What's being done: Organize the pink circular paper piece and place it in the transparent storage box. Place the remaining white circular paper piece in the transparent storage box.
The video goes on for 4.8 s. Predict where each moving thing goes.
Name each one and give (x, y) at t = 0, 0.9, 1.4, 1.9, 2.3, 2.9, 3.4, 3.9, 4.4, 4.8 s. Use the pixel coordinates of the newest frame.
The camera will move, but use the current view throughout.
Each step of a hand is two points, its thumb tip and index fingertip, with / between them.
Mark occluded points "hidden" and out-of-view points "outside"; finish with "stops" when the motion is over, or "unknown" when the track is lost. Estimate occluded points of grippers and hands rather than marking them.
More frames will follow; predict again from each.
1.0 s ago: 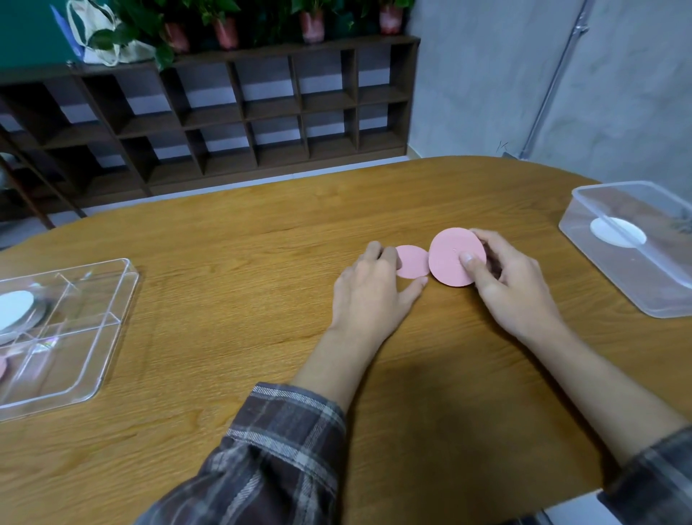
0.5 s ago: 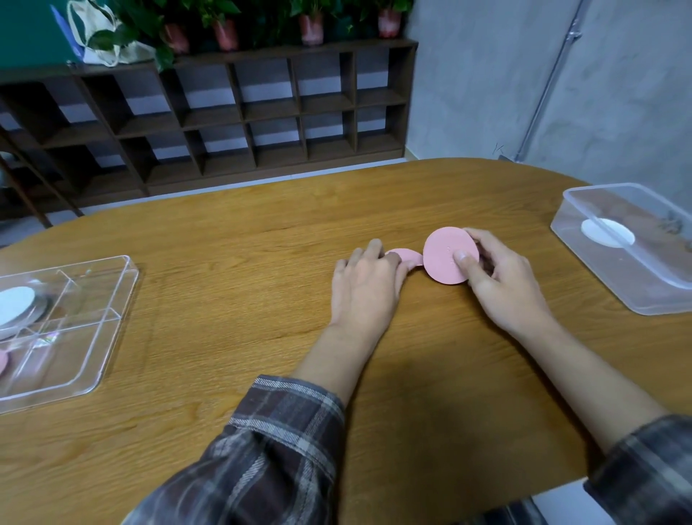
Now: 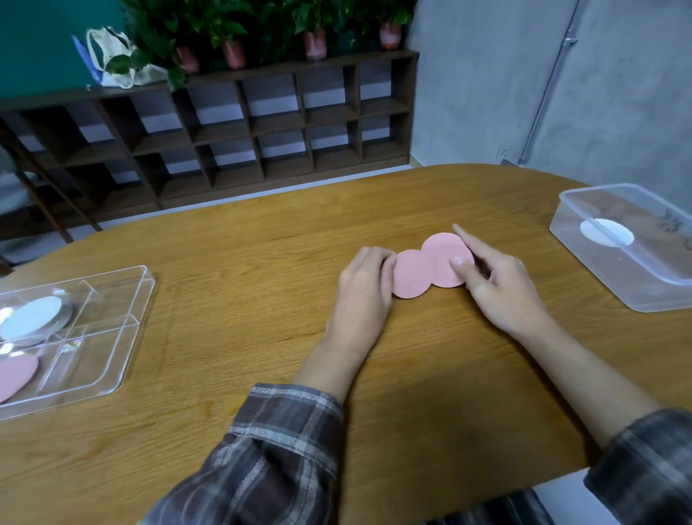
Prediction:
pink paper disc: (410, 274) (428, 275) (424, 300) (288, 334) (92, 351) outside (6, 363) (4, 364) outside outside
pink paper disc: (447, 260) (427, 254) (423, 286) (286, 325) (91, 350) outside (7, 367) (5, 369) outside outside
left hand: (385, 259)/(390, 261) (414, 272)/(396, 239) (403, 302)/(403, 287) (250, 350)/(252, 333) (9, 382)/(16, 371) outside outside outside (143, 311)/(143, 296) (336, 266)/(329, 242)
right hand: (454, 260)/(452, 227) (432, 274)/(447, 227) (434, 303)/(432, 277) (291, 348)/(285, 323) (79, 367)/(80, 335) outside outside/(4, 351) outside/(10, 336) (184, 284)/(181, 268) (380, 240)/(377, 220)

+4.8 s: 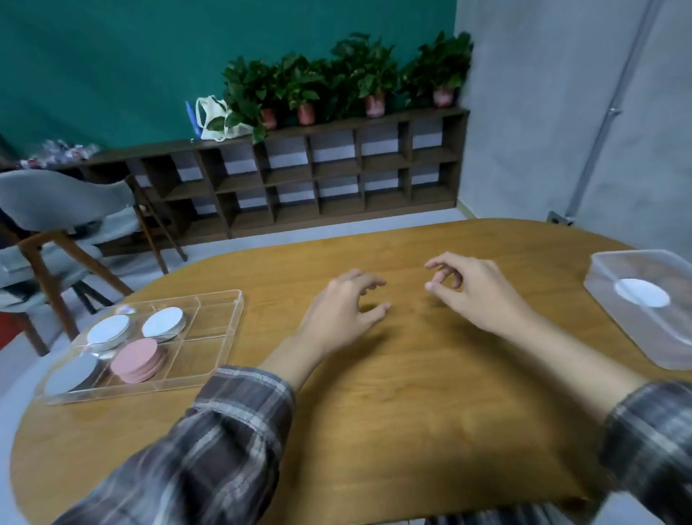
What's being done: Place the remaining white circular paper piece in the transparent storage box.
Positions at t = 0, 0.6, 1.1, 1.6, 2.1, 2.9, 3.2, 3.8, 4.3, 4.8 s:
white paper disc: (642, 292) (642, 292) (642, 292) (632, 296) (610, 299) (564, 271) (462, 285) (219, 308) (100, 320) (106, 325)
white paper disc: hidden hidden hidden hidden hidden (574, 242) (472, 254) (264, 294) (167, 309) (158, 320)
translucent plastic tub: (647, 305) (647, 305) (647, 305) (668, 312) (661, 321) outside outside hidden hidden hidden
left hand: (390, 304)/(385, 285) (500, 322)/(479, 289) (500, 326)/(478, 294) (500, 327)/(479, 294) (502, 327)/(480, 293) (540, 271)/(532, 255) (456, 273)/(453, 276) (214, 298)/(211, 301) (91, 314)/(89, 317) (102, 321)/(94, 324)
right hand: (426, 286)/(424, 271) (609, 274)/(602, 262) (632, 305)/(634, 284) (621, 312)/(623, 289) (620, 310)/(621, 314) (579, 256)/(578, 248) (483, 266)/(486, 251) (277, 288)/(268, 276) (176, 300)/(174, 292) (165, 315)/(169, 306)

